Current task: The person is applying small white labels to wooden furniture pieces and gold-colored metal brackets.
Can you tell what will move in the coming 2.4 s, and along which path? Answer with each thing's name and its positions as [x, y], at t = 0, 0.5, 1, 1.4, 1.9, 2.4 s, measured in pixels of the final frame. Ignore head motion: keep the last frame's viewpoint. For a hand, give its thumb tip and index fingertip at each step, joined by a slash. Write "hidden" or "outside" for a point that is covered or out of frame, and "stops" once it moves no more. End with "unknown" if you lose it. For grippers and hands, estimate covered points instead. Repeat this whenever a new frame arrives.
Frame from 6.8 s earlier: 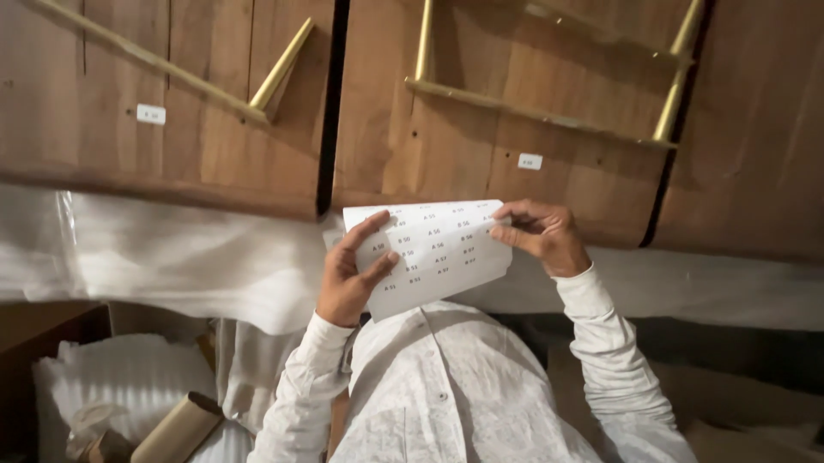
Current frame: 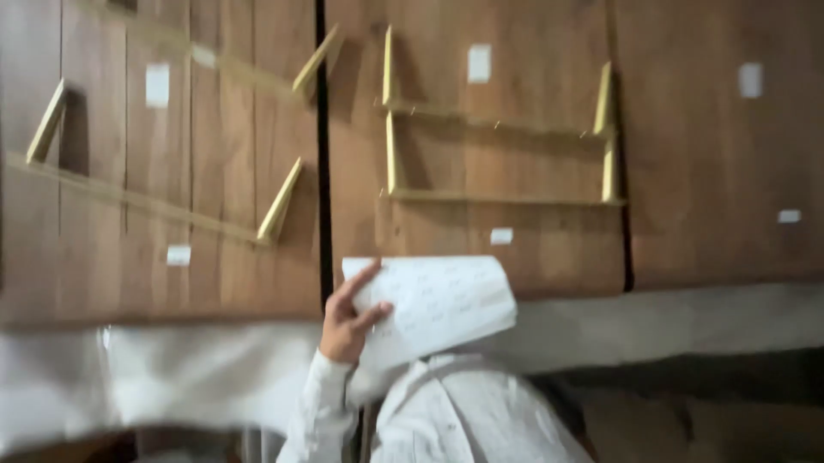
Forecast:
white sheet of printed labels: [429, 306] [447, 358] [442, 358] [442, 367] [438, 360] [441, 359]
left hand: [389, 307]/[378, 266] [404, 362]/[393, 314] [401, 367]/[391, 322] [405, 377]/[398, 331] [407, 386]/[404, 348] [405, 376]/[393, 325]

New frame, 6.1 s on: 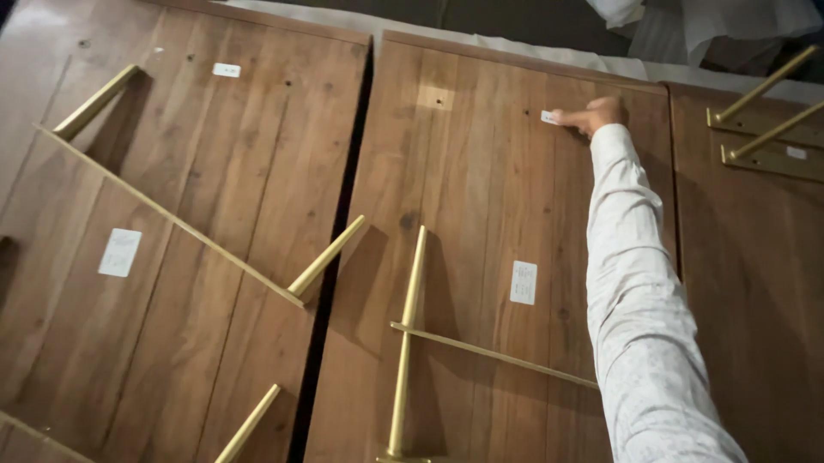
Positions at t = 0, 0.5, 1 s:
right hand: [553, 117]/[580, 120] [547, 111]/[574, 111] [544, 174]/[560, 176]

